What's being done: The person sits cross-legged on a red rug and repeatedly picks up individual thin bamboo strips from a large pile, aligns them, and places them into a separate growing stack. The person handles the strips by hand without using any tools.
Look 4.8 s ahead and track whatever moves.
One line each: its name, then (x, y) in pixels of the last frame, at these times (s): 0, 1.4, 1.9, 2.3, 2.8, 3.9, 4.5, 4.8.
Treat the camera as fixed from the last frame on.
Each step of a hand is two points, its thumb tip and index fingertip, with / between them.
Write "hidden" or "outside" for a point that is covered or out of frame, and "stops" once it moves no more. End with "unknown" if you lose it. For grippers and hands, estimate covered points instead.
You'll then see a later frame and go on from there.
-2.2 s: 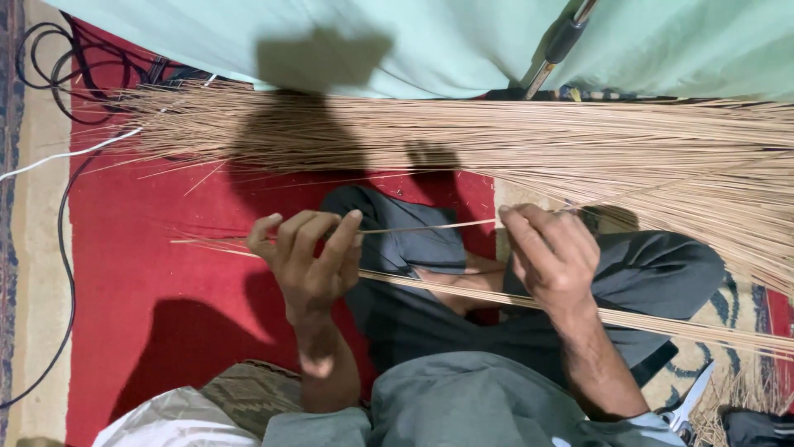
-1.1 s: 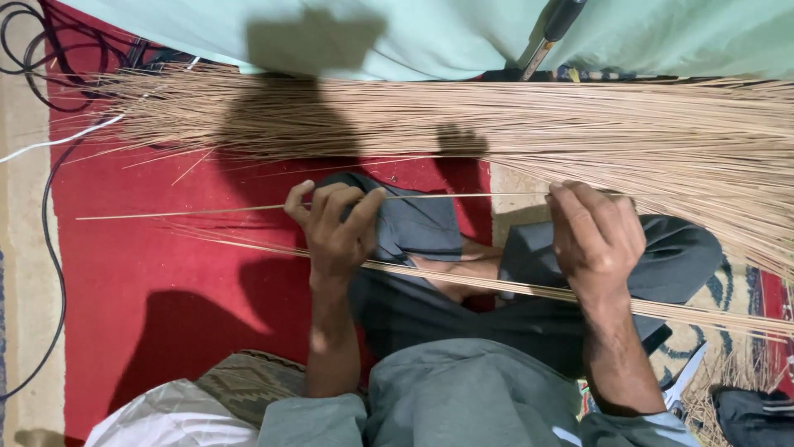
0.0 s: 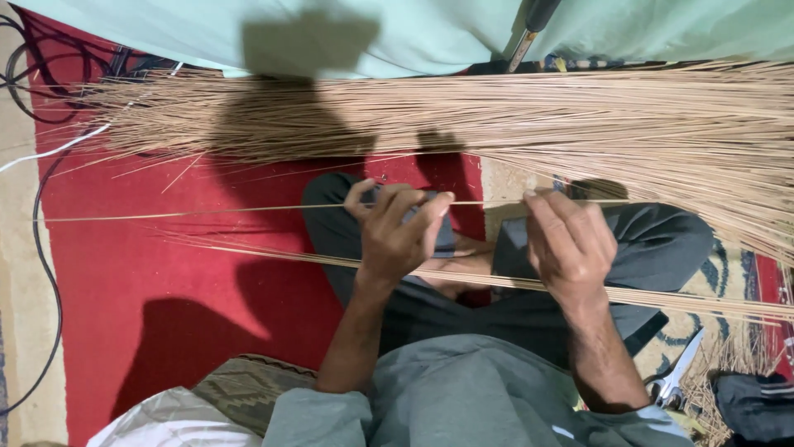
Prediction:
thin bamboo strip: (341, 206) (359, 201) (375, 206) (425, 205) (466, 225) hidden hidden hidden
left hand: (442, 205)/(451, 199) (456, 211)/(459, 195) (467, 215)/(474, 205) (408, 203)/(411, 199) (401, 219)/(401, 218) (432, 195)/(434, 191) (413, 118)/(414, 101) (395, 107)/(399, 92)
right hand: (535, 203)/(525, 200) (534, 209)/(526, 205) (526, 219)/(519, 216) (588, 226)/(591, 219) (565, 248)/(560, 241) (500, 183)/(502, 181) (507, 110)/(501, 106) (512, 92)/(505, 92)

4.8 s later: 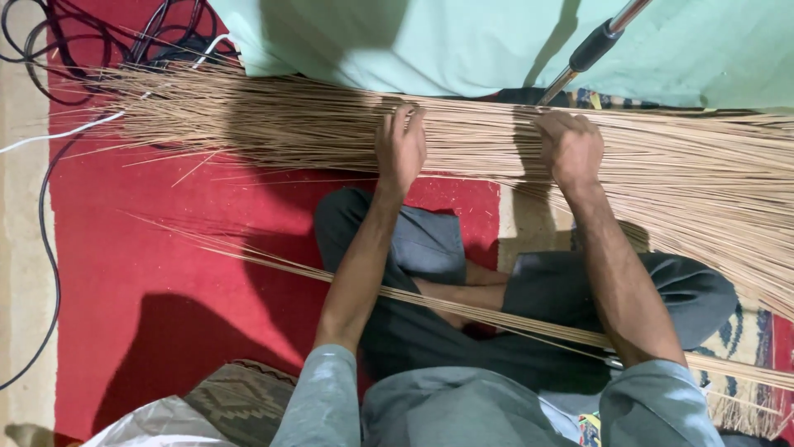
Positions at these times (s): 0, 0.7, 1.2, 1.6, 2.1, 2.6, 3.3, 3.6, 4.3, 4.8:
thin bamboo strip: hidden (502, 164) (445, 279) (426, 276) (353, 266) (467, 257) (487, 260) (473, 253) (372, 252) (340, 254)
left hand: (419, 127)/(425, 113) (351, 191)/(365, 168) (397, 299)/(411, 274) (375, 295)/(389, 272) (427, 266)/(447, 259) (458, 274)/(462, 250) (472, 263)/(478, 258) (410, 245)/(422, 235) (461, 272)/(465, 246) (459, 272)/(462, 259)
right hand: (541, 123)/(534, 123) (621, 152)/(630, 136) (498, 289)/(484, 271) (511, 276)/(506, 259) (517, 277)/(505, 266) (543, 261)/(534, 258) (552, 268)/(542, 262) (610, 269)/(596, 262) (569, 276)/(560, 268) (561, 285)/(550, 277)

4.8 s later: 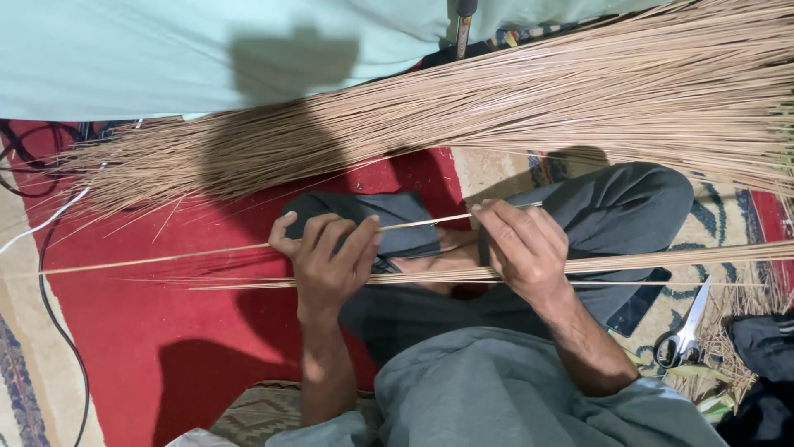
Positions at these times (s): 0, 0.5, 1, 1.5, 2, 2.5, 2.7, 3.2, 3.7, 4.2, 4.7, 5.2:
thin bamboo strip: (267, 246) (364, 235) (433, 233) (443, 234) (470, 239) (474, 255) (472, 257) hidden hidden hidden hidden hidden
thin bamboo strip: hidden hidden hidden hidden hidden hidden hidden hidden hidden hidden (475, 107) (456, 187)
left hand: (386, 232)/(385, 219) (404, 231)/(404, 222) (387, 234)/(390, 230) (380, 241)/(385, 232) (375, 243)/(379, 236) (381, 259)/(383, 253) (363, 262)/(368, 258) (381, 234)/(384, 225) (390, 169)/(392, 166) (365, 149)/(351, 120) (333, 149)/(334, 143) (308, 222)/(321, 207)
right hand: (484, 217)/(474, 212) (477, 224)/(472, 214) (520, 229)/(519, 219) (531, 226)/(530, 219) (544, 237)/(538, 236) (498, 259)/(492, 256) (498, 261)/(493, 261) (490, 217)/(490, 216) (470, 123)/(464, 108) (521, 82)/(499, 77) (558, 83)/(548, 85) (504, 171)/(495, 170)

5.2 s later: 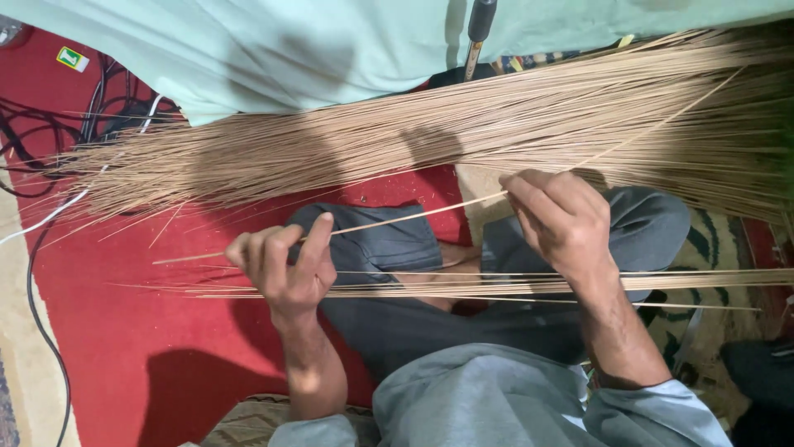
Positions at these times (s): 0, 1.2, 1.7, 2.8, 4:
thin bamboo strip: (465, 204) (447, 230) (449, 230) (351, 247) (374, 251)
left hand: (319, 234)/(332, 219) (406, 235)/(423, 231) (437, 241)/(440, 222) (395, 242)/(405, 229) (422, 247)/(437, 241)
right hand: (512, 190)/(503, 188) (495, 228)/(484, 224) (497, 222)/(486, 223) (526, 229)/(516, 230) (498, 251)/(490, 249)

